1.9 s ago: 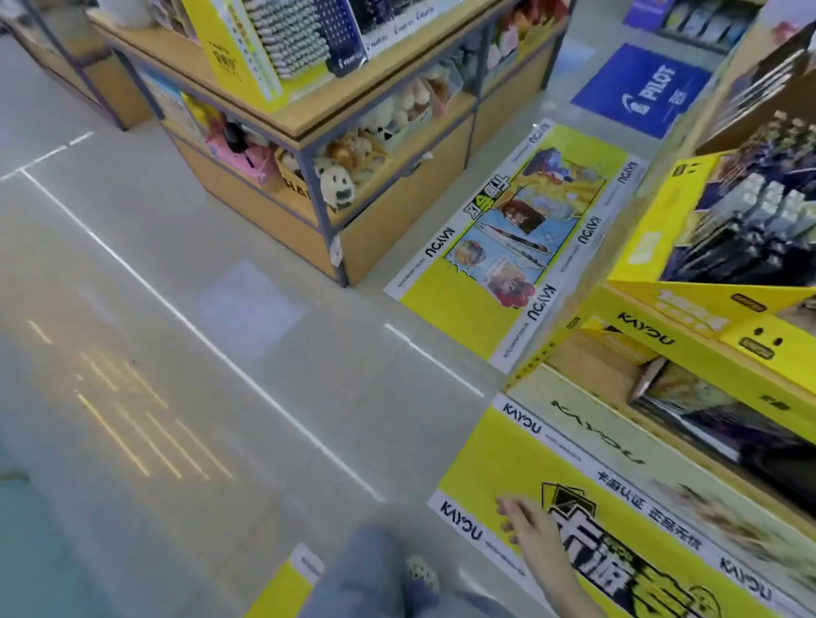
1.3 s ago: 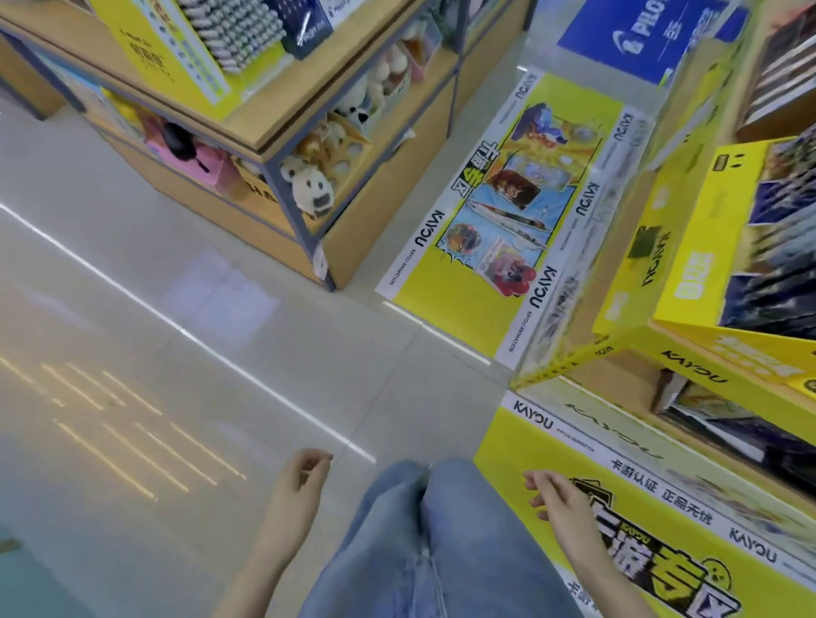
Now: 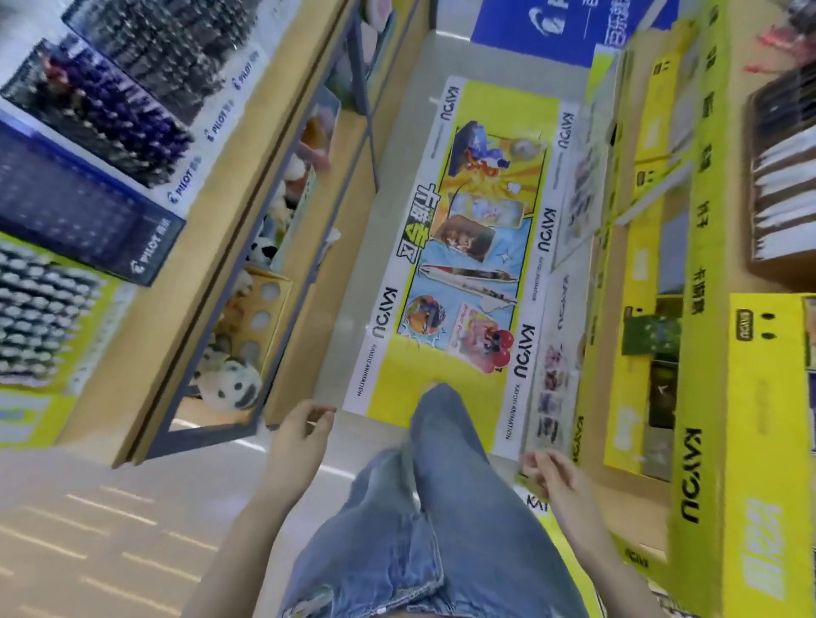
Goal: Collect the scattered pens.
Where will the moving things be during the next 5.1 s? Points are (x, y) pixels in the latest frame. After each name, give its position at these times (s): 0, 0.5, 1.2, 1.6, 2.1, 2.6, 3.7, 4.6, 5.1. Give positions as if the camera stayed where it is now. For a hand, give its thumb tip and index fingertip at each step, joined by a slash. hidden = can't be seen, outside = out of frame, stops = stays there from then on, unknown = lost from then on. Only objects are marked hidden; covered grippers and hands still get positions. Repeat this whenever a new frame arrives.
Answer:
pile of assorted pens: (793, 38) (793, 38) (793, 38) (793, 38) (793, 38) (793, 38) (813, 42) (802, 60) (806, 47)
left hand: (329, 411)/(337, 415) (375, 319)/(375, 323) (444, 94)/(446, 100) (462, 82)/(467, 85) outside outside outside outside outside
right hand: (536, 452)/(521, 458) (555, 245)/(540, 251) (573, 167)/(563, 167) (621, 53)/(608, 64) (642, 15)/(632, 13) (720, 22)/(712, 14) (810, 32)/outside outside outside

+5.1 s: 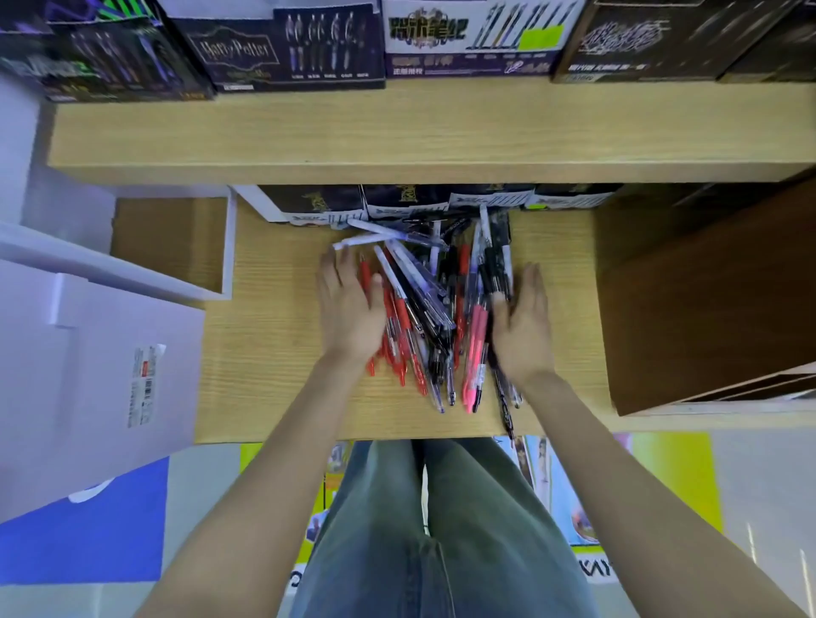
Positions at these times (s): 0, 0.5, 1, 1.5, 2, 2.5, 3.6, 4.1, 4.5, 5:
pink pen: hidden hidden hidden hidden hidden hidden (496, 350) (493, 337) (497, 316) (519, 291)
black gel pen: hidden hidden hidden hidden hidden hidden hidden hidden (398, 310) (382, 290)
left hand: (374, 271)/(343, 241) (417, 266)/(386, 257) (391, 334)/(362, 313) (381, 261)/(364, 227) (434, 216)/(419, 213) (403, 328)/(394, 322) (389, 339)/(349, 311) (391, 331)/(368, 328) (399, 327)/(384, 329) (378, 320)/(379, 317)
right hand: (497, 290)/(533, 260) (464, 272)/(500, 247) (467, 362)/(499, 334) (509, 286)/(539, 266) (508, 267)/(523, 256) (456, 277)/(484, 247) (473, 364)/(518, 336) (488, 350)/(501, 333) (495, 331)/(494, 320) (508, 310)/(504, 301)

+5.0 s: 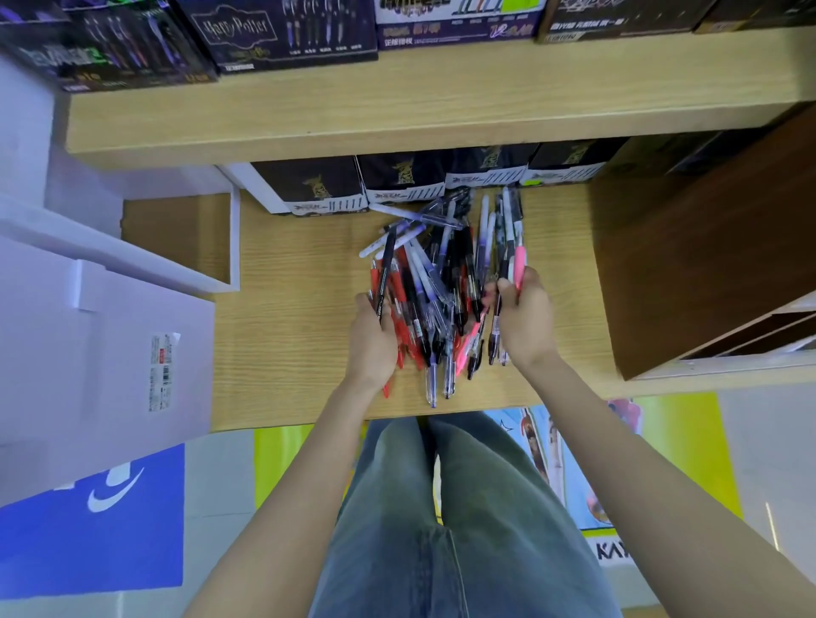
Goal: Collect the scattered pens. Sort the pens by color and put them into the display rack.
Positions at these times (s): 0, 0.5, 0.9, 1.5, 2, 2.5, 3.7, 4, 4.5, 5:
pile of assorted pens: (440, 287) (444, 256) (444, 256) (444, 256) hidden hidden hidden hidden hidden hidden
pink pen: (519, 265) (439, 292) (361, 390) outside outside outside outside outside outside outside
white and gray pen: hidden hidden (374, 420) outside outside outside outside outside outside outside
black gel pen: (385, 270) (382, 276) (316, 395) outside outside outside outside outside outside outside
red gel pen: hidden (408, 387) (403, 497) outside outside outside outside outside outside outside
left hand: (383, 300)/(384, 297) (396, 310)/(387, 298) (355, 412)/(348, 394) outside outside outside outside outside outside outside
right hand: (508, 283)/(504, 275) (410, 283)/(415, 298) (332, 403)/(326, 394) outside outside outside outside outside outside outside

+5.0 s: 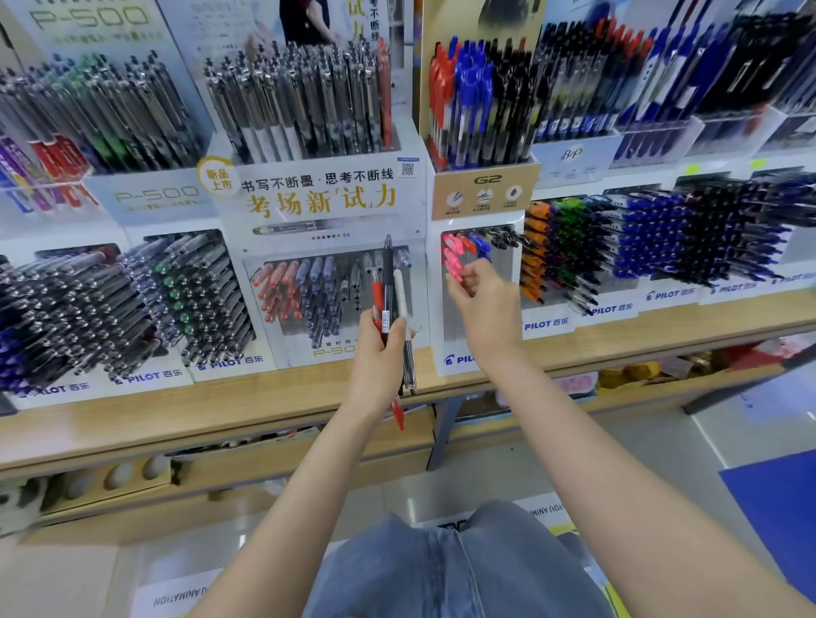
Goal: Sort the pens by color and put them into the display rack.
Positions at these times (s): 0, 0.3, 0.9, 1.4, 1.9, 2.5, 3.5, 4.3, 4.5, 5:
white and gray pen: (403, 325) (413, 331) (417, 323) (450, 337) (473, 314) (399, 295) (373, 285) (363, 281) (368, 273) (368, 273)
black gel pen: (388, 288) (397, 294) (390, 306) (393, 327) (397, 350) (311, 344) (286, 352) (288, 345) (293, 347) (344, 368)
black gel pen: hidden hidden hidden (427, 367) (430, 395) (328, 407) (304, 415) (305, 408) (307, 415) (338, 436)
red gel pen: (379, 312) (388, 318) (383, 325) (399, 346) (405, 375) (304, 371) (281, 375) (281, 362) (284, 368) (326, 391)
red gel pen: (395, 389) (403, 395) (415, 407) (447, 397) (451, 440) (331, 449) (303, 452) (304, 447) (304, 452) (323, 479)
left hand: (400, 311)/(402, 310) (408, 319)/(411, 326) (410, 328)/(415, 334) (419, 326)/(434, 325) (420, 360)/(428, 369) (320, 363)/(330, 376) (299, 369)/(305, 377) (301, 359)/(307, 367) (306, 368)/(308, 375) (353, 403)/(352, 388)
right hand: (451, 274)/(460, 275) (450, 272)/(456, 273) (425, 361)/(423, 370) (452, 353)/(459, 336) (489, 316)/(501, 308) (407, 302)/(414, 303) (372, 286)/(385, 281) (364, 275)/(372, 282) (368, 285)/(382, 275) (336, 361)/(341, 379)

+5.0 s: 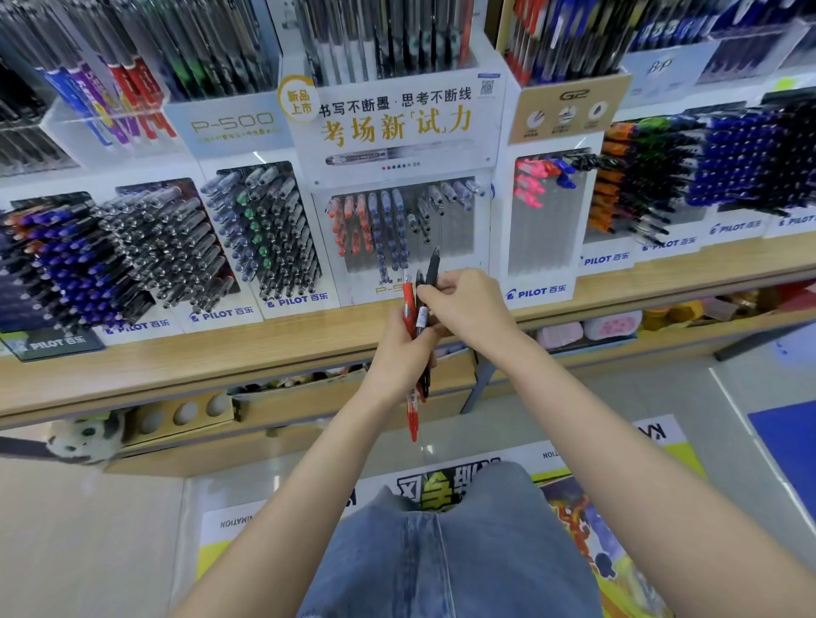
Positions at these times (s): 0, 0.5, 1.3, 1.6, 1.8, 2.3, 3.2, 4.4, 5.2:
black gel pen: (427, 293) (478, 278) (644, 220) (662, 194) (634, 182) (611, 176) (605, 172) (600, 166) (600, 166)
black gel pen: (423, 357) (428, 324) (559, 272) (561, 273) (544, 275) (548, 261) (552, 265) (653, 205) (610, 176)
red gel pen: (409, 316) (410, 313) (543, 281) (540, 276) (523, 275) (528, 265) (530, 273) (547, 281) (539, 278)
red gel pen: (412, 395) (430, 386) (557, 343) (555, 338) (538, 338) (541, 326) (542, 327) (545, 342) (531, 339)
left hand: (436, 326)/(433, 313) (425, 295)/(434, 318) (555, 251)/(563, 265) (552, 253)/(561, 265) (538, 252)/(541, 263) (539, 238)/(551, 252) (535, 246)/(549, 247) (551, 271)/(565, 271) (543, 257)/(560, 262)
right hand: (420, 286)/(423, 305) (481, 269)/(455, 278) (686, 242)/(688, 237) (677, 208)/(687, 211) (648, 200)/(652, 201) (612, 179)/(620, 174) (605, 176)/(612, 174) (662, 231)/(657, 226) (604, 179)/(609, 172)

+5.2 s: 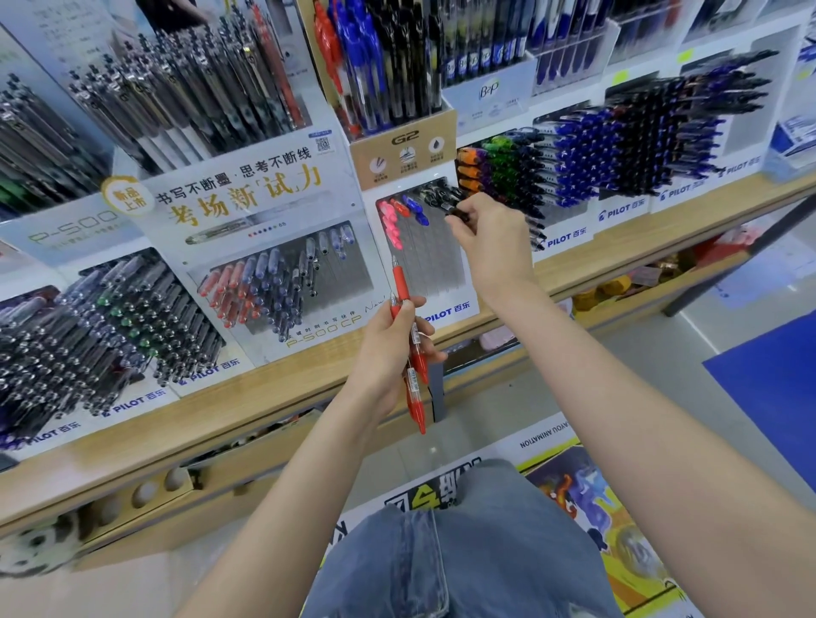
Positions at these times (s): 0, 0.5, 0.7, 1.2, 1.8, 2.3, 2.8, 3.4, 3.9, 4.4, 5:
red gel pen: (409, 321) (399, 320) (398, 316) (394, 307) (388, 309) (461, 283) (436, 245) (431, 238) (411, 223) (403, 213) (401, 214)
red gel pen: (412, 382) (402, 381) (401, 377) (404, 370) (402, 356) (406, 376) (400, 374) (391, 364) (384, 360) (384, 346) (378, 307)
left hand: (408, 301)/(428, 300) (398, 302)/(416, 300) (397, 298)/(415, 297) (390, 288)/(411, 287) (373, 286)/(395, 278) (398, 320)/(396, 324) (394, 319)/(406, 317) (384, 309)/(398, 309) (375, 307)/(393, 305) (382, 297)/(396, 286) (343, 276)/(365, 270)
right hand: (454, 212)/(462, 202) (455, 219)/(462, 214) (454, 211)/(462, 211) (450, 209)/(454, 207) (403, 333)/(403, 351) (486, 309)/(501, 306) (447, 252)/(458, 255) (436, 251)/(447, 252) (411, 233)/(419, 228) (412, 222)/(419, 218) (402, 265)/(408, 251)

